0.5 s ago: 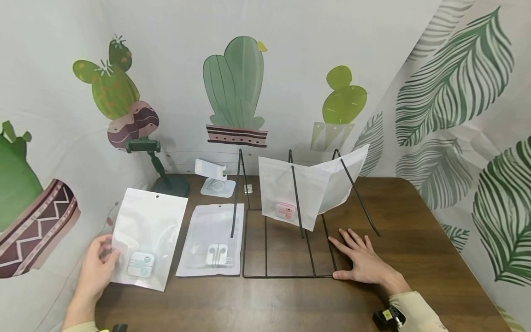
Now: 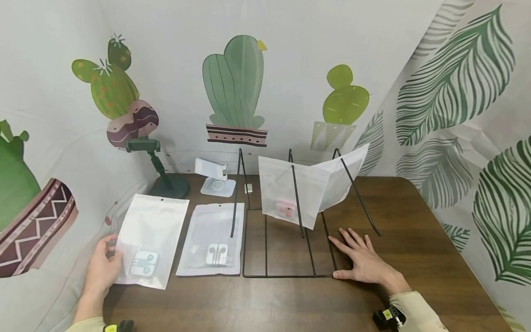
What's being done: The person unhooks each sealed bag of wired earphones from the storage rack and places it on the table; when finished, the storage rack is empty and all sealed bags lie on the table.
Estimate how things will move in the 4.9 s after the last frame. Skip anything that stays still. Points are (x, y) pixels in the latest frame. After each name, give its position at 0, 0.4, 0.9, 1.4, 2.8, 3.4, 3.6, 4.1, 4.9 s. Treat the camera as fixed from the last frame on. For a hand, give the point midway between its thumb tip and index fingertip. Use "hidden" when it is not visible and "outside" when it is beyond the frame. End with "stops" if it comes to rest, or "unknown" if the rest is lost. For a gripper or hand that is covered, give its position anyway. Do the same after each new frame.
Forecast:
left hand: (114, 246) (113, 246) (115, 247) (118, 249) (144, 241) (192, 235) (200, 236) (213, 238) (233, 242)

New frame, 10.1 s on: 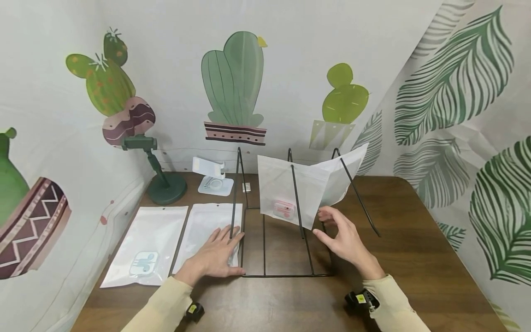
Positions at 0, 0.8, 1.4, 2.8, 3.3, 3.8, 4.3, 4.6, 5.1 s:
white sealed bag with pink earphones: (290, 192) (290, 192) (291, 192) (294, 196) (295, 199) (296, 202) (297, 205) (297, 207) (297, 212)
right hand: (318, 221) (314, 212) (313, 208) (318, 211) (320, 214) (322, 216) (323, 220) (324, 223) (326, 228)

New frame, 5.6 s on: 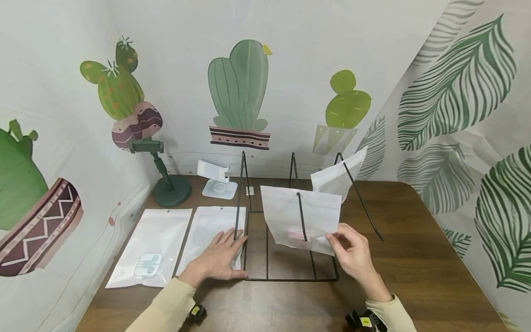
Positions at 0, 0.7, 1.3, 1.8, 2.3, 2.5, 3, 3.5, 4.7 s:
white sealed bag with pink earphones: (301, 219) (302, 226) (305, 233) (305, 238) (306, 243) (306, 246) (306, 251) (307, 255) (320, 261)
right hand: (329, 236) (332, 243) (335, 248) (334, 250) (337, 255) (337, 257) (339, 263) (341, 267) (357, 272)

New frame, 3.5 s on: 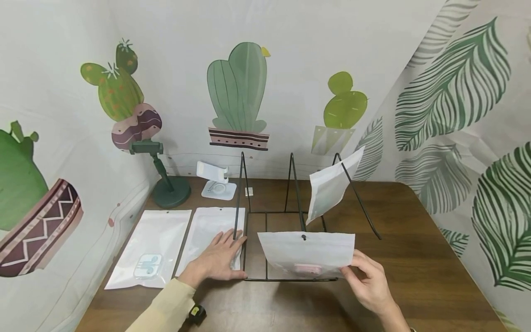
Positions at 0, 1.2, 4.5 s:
white sealed bag with pink earphones: (306, 255) (318, 260) (420, 241)
right hand: (340, 266) (355, 271) (439, 257)

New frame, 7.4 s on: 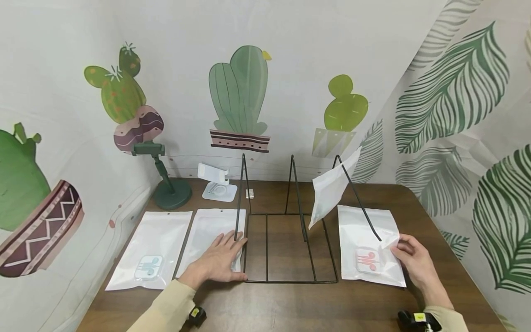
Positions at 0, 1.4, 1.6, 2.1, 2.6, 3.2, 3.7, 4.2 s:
right hand: (393, 244) (392, 246) (393, 246) (391, 245) (390, 240) (383, 228) (374, 214) (369, 204)

